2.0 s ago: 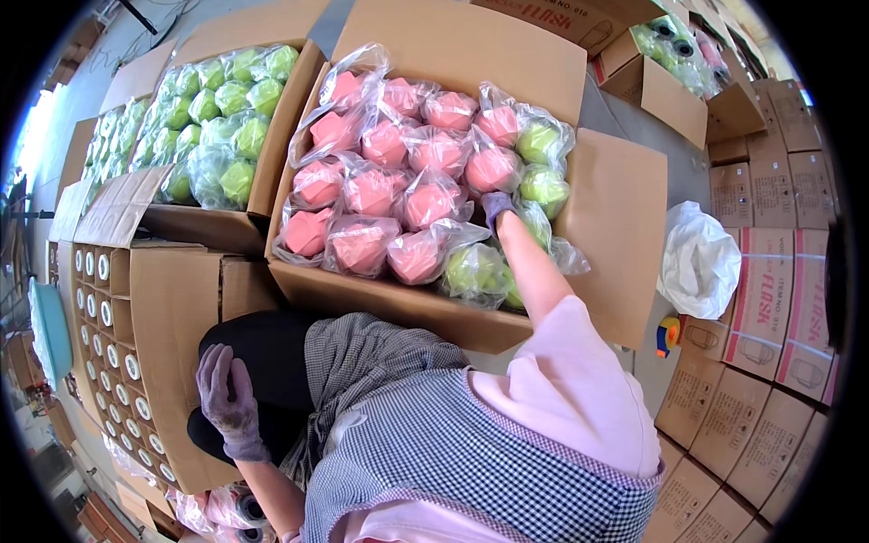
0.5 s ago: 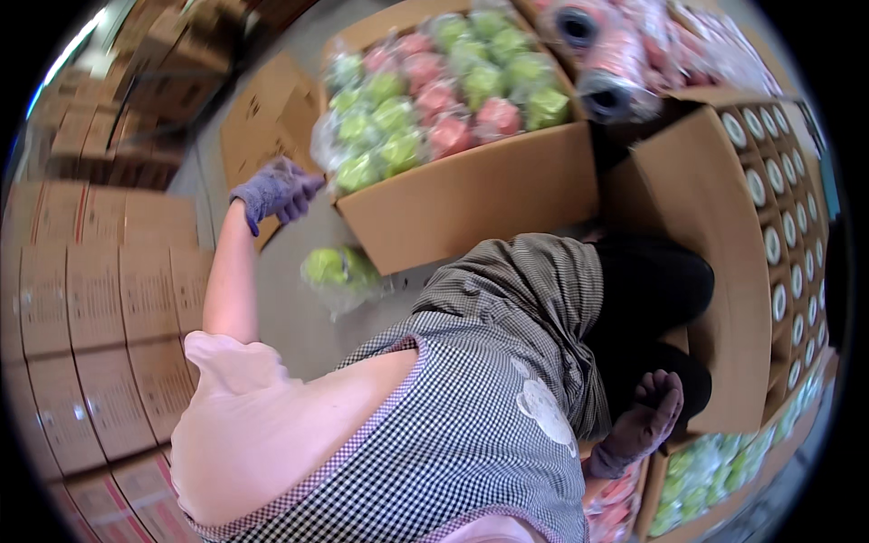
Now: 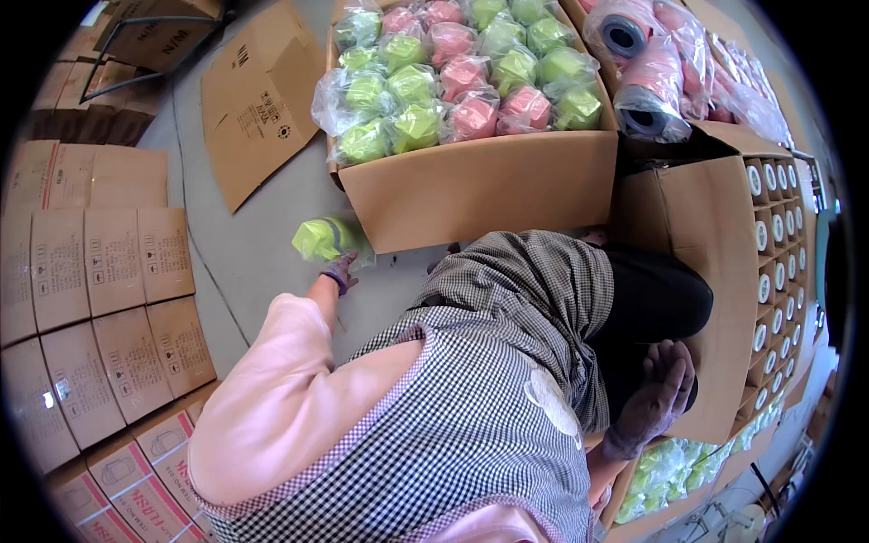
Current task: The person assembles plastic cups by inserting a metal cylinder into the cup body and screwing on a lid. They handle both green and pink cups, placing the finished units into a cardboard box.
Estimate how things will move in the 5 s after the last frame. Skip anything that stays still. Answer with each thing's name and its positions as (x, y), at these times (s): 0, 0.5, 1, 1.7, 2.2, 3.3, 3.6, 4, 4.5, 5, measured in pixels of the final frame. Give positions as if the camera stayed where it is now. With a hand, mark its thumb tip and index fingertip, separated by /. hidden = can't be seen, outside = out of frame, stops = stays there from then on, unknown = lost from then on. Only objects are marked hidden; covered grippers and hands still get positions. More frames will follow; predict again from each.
green plastic cup in clear bag: (326, 239) (249, 160) (676, 449) (482, 492) (471, 458) (473, 477) (474, 491) stops
pink plastic cup body in clear bag: (472, 506) (472, 506) (472, 506) (472, 506) (472, 506) (476, 485) (475, 536) (560, 514) (653, 405) (652, 359)
gray screw lid: hidden hidden hidden hidden hidden hidden hidden hidden (703, 459) (721, 417)
left hand: (354, 250)/(346, 254) (362, 107)/(356, 96) (664, 464)/(671, 456) (453, 468)/(462, 464) (436, 473)/(441, 475) (450, 461)/(460, 462) (472, 482)/(482, 494) (573, 535)/(543, 530) (687, 433)/(662, 436) (678, 373)/(657, 381)
right hand: (684, 366)/(677, 344) (677, 363)/(670, 346) (525, 503)/(524, 505) (483, 512)/(479, 535) (473, 456)/(485, 469) (459, 490)/(460, 490) (454, 538)/outside (552, 488)/(561, 502) (462, 472)/(468, 468) (463, 480)/(461, 480)

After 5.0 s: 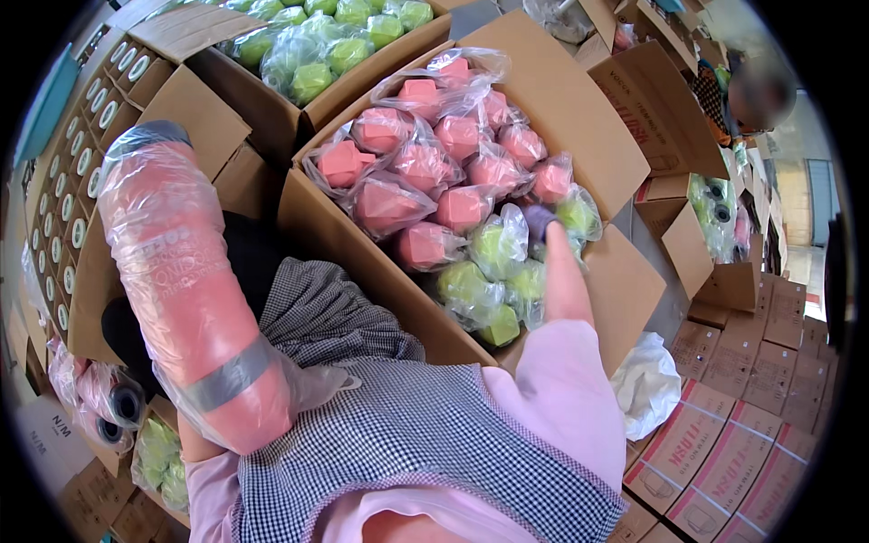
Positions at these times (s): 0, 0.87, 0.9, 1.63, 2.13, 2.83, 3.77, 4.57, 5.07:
green plastic cup in clear bag: (497, 244) (527, 225) (527, 225) (499, 254) (506, 248) hidden hidden hidden hidden
pink plastic cup body in clear bag: (190, 296) (192, 299) (191, 298) (191, 299) (196, 276) (172, 322) (142, 334) (131, 328) (131, 328)
gray screw lid: (147, 138) (141, 156) (141, 155) (140, 166) (130, 183) (108, 295) (104, 283) (85, 276) (55, 243)
left hand: (165, 272)/(197, 256) (178, 277)/(201, 260) (179, 276)/(202, 260) (179, 281)/(195, 263) (149, 264)/(157, 239) (212, 418)/(194, 386) (96, 321)/(72, 272) (90, 305)/(79, 259) (63, 260)/(54, 244)
right hand: (516, 223)/(519, 222) (463, 254)/(460, 252) (462, 252)/(458, 250) (489, 230)/(503, 213) (491, 200)/(506, 183) (106, 284)/(111, 280) (98, 224)/(95, 202) (85, 178)/(90, 187) (73, 251)/(41, 227)

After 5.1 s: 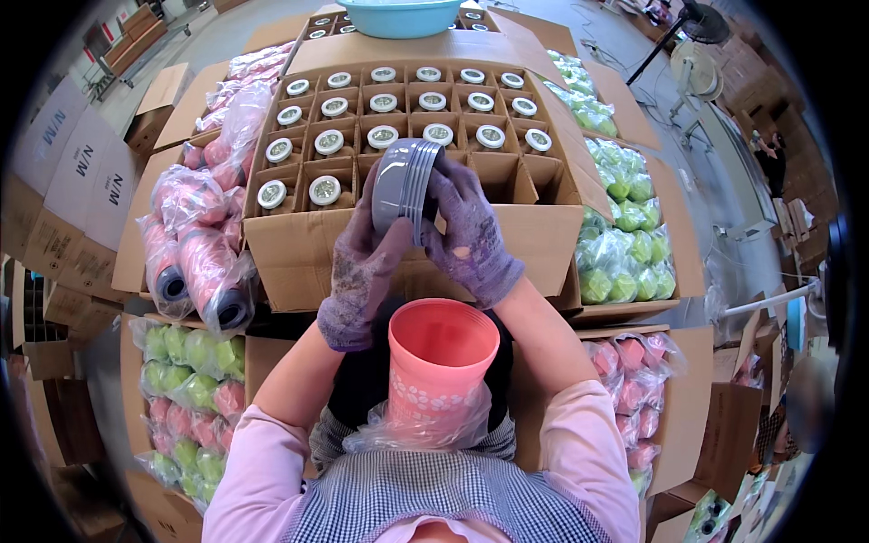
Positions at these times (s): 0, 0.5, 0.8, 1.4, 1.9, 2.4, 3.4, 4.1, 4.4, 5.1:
pink plastic cup body in clear bag: (437, 373) (437, 373) (437, 373) (437, 373) (437, 373) (437, 373) (449, 392) (439, 388) (429, 386) (472, 431)
gray screw lid: (406, 190) (350, 205) (354, 219) (394, 241) (429, 261) (374, 224) (471, 323) (451, 320) (448, 316) (507, 376)
shiny metal cylinder: (445, 179) (445, 179) (439, 178) (427, 174) (479, 305) (444, 340) hidden hidden hidden hidden
left hand: (412, 226)/(383, 173) (348, 225)/(313, 175) (325, 209)/(337, 186) (365, 145)/(445, 137) (424, 285)/(441, 269) (344, 237)/(352, 192) (459, 356)/(475, 316) (410, 295)/(418, 234) (398, 270)/(407, 257) (458, 413)/(459, 357)
right hand: (412, 223)/(421, 161) (440, 189)/(438, 168) (437, 195)/(427, 164) (430, 273)/(416, 216) (561, 227)/(523, 186) (459, 352)/(429, 320) (496, 293)/(449, 282) (538, 283)/(496, 270) (468, 342)/(441, 288) (500, 397)/(487, 335)

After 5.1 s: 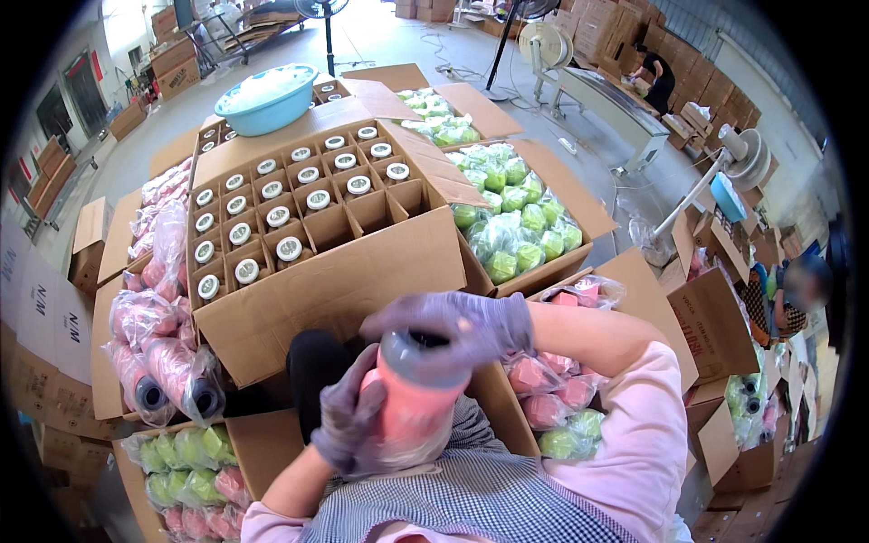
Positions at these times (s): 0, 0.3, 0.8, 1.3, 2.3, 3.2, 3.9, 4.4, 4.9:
pink plastic cup body in clear bag: (414, 405) (406, 407) (381, 429) (391, 400) (390, 413) (425, 395) (622, 362) (603, 379) (607, 403)
gray screw lid: (425, 353) (418, 351) (413, 378) (402, 340) (404, 352) hidden hidden hidden hidden
left hand: (394, 393)/(377, 351) (397, 399)/(376, 364) (383, 411)/(365, 363) (392, 414)/(367, 362) (371, 402)/(358, 366) (367, 434)/(355, 402) (616, 392)/(616, 387) (597, 431)/(597, 430) (572, 482)/(586, 477)
right hand: (409, 358)/(381, 319) (417, 381)/(378, 345) (406, 383)/(360, 336) (402, 370)/(364, 325) (412, 354)/(399, 339) (443, 346)/(444, 318) (647, 409)/(652, 404) (620, 372)/(623, 371) (601, 382)/(604, 381)

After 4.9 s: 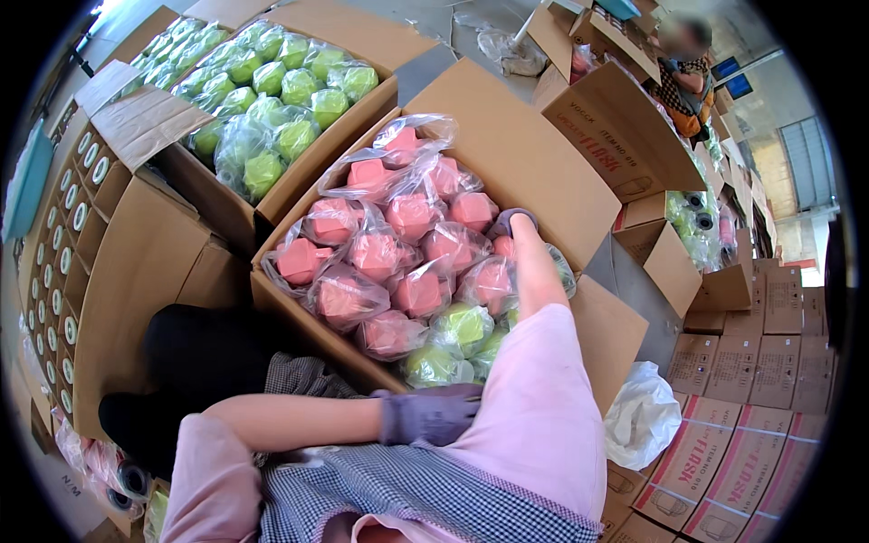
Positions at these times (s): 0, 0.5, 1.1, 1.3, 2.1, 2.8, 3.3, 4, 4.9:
pink plastic cup body in clear bag: (505, 248) (505, 248) (505, 248) (505, 248) (514, 237) (560, 214) (123, 374) (156, 443) (146, 444)
gray screw lid: hidden hidden hidden hidden hidden hidden (56, 273) (109, 410) (86, 402)
left hand: (458, 427)/(479, 411) (307, 406)/(313, 392) (283, 407)/(289, 397) (283, 409)/(288, 397) (257, 412)/(259, 402) (244, 335)/(246, 315) (103, 354)/(132, 316) (192, 498)/(156, 466) (94, 449)/(66, 390)
right hand: (489, 239)/(496, 233) (482, 241)/(491, 227) (508, 269)/(511, 260) (498, 276)/(500, 262) (515, 248)/(512, 236) (570, 223)/(570, 221) (195, 406)/(174, 388) (108, 414)/(107, 399) (69, 348)/(64, 318)

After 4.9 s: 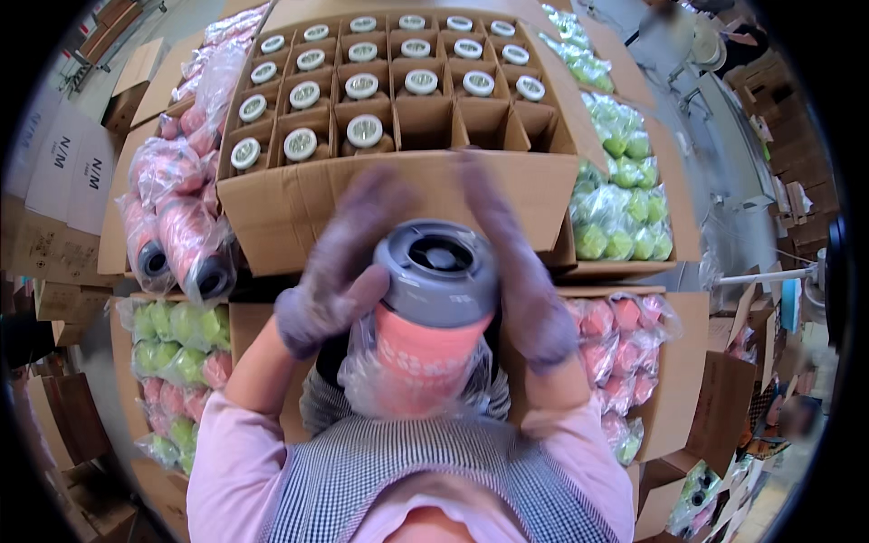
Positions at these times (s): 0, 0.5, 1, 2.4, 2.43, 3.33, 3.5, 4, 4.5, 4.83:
pink plastic cup body in clear bag: (424, 356) (427, 344) (408, 333) stops
gray screw lid: (437, 269) (440, 266) (364, 156) (361, 202) (372, 197) (381, 199) (316, 174) (346, 182) (422, 260) (415, 275)
shiny metal cylinder: (364, 132) (364, 132) hidden (305, 91) (285, 103) (432, 248) (400, 255) (398, 288) hidden hidden
left hand: (410, 327)/(411, 218) (424, 325)/(415, 208) (292, 149)/(357, 119) (281, 149)/(352, 146) (284, 134)/(368, 138) (381, 249)/(395, 209) (320, 186)/(309, 145) (318, 197)/(334, 155) (418, 298)/(435, 241) (375, 284)/(401, 242)
right hand: (501, 221)/(471, 165) (501, 194)/(464, 151) (417, 169)/(433, 106) (361, 116)/(319, 47) (362, 136)/(306, 65) (448, 193)/(421, 149) (417, 261)/(393, 220) (411, 300)/(390, 274) (479, 191)/(417, 207) (483, 240)/(441, 217)

